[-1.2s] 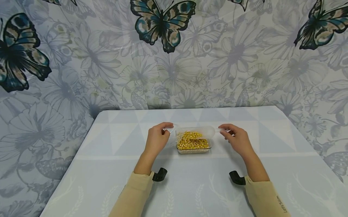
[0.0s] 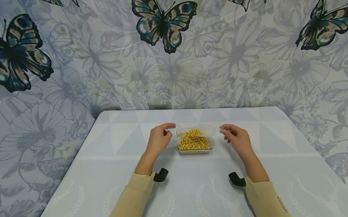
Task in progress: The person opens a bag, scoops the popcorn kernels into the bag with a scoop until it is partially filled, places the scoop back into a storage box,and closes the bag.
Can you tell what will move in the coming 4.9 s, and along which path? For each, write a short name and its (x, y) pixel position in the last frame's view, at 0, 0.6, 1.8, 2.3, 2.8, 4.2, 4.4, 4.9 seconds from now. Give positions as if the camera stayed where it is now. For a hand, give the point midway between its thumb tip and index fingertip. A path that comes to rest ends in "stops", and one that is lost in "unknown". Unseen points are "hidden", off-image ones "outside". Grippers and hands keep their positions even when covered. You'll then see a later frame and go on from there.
small clear plastic bag: (181, 134) (181, 135) (181, 135) (178, 136) (175, 137) (170, 137) stops

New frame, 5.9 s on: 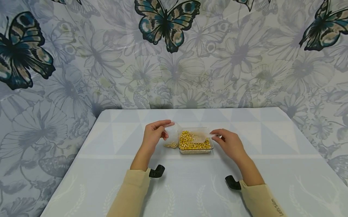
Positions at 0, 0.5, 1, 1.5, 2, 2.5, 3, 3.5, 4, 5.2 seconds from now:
translucent plastic scoop: (200, 137) (199, 138) (201, 137) (201, 137) (201, 136) (201, 135) (203, 133) (206, 128) (206, 126) (199, 128)
left hand: (167, 125) (168, 125) (168, 125) (168, 125) (168, 125) (168, 125) (169, 126) (170, 126) (172, 127) (176, 129)
right hand: (212, 137) (211, 138) (213, 135) (215, 134) (215, 134) (216, 133) (219, 130) (224, 126) (225, 123) (218, 125)

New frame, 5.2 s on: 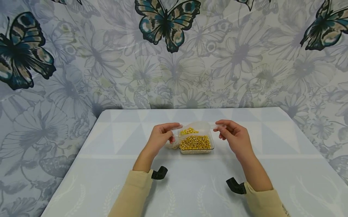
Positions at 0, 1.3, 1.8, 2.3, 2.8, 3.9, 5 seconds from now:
translucent plastic scoop: (200, 128) (200, 128) (202, 126) (203, 126) (203, 125) (205, 132) (210, 133)
right hand: (218, 125) (220, 124) (222, 124) (223, 123) (223, 123) (221, 127) (225, 127)

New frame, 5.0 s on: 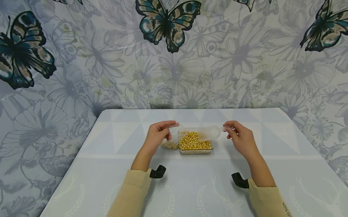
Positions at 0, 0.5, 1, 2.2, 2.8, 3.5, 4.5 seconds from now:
translucent plastic scoop: (210, 133) (209, 133) (207, 134) (205, 135) stops
right hand: (225, 128) (224, 128) (222, 129) (217, 133) stops

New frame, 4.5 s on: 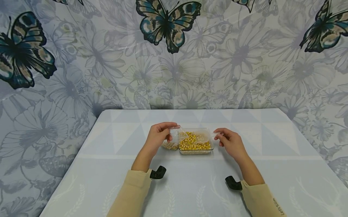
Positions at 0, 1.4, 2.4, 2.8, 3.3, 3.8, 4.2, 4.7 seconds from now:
translucent plastic scoop: (203, 137) (203, 135) (205, 132) (206, 130) (205, 128) (203, 128) (200, 130) (198, 131)
right hand: (216, 134) (218, 133) (222, 129) (224, 127) (225, 125) (222, 126) (219, 127) (217, 127)

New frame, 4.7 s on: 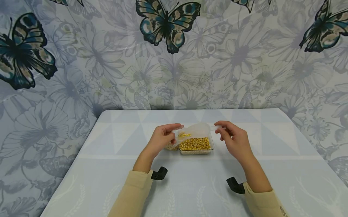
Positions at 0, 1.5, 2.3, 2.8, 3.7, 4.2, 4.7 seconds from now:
translucent plastic scoop: (198, 131) (198, 130) (206, 128) (207, 131) (210, 136) (206, 138) (205, 139)
right hand: (217, 127) (217, 128) (224, 125) (226, 127) (225, 131) (220, 134) (219, 136)

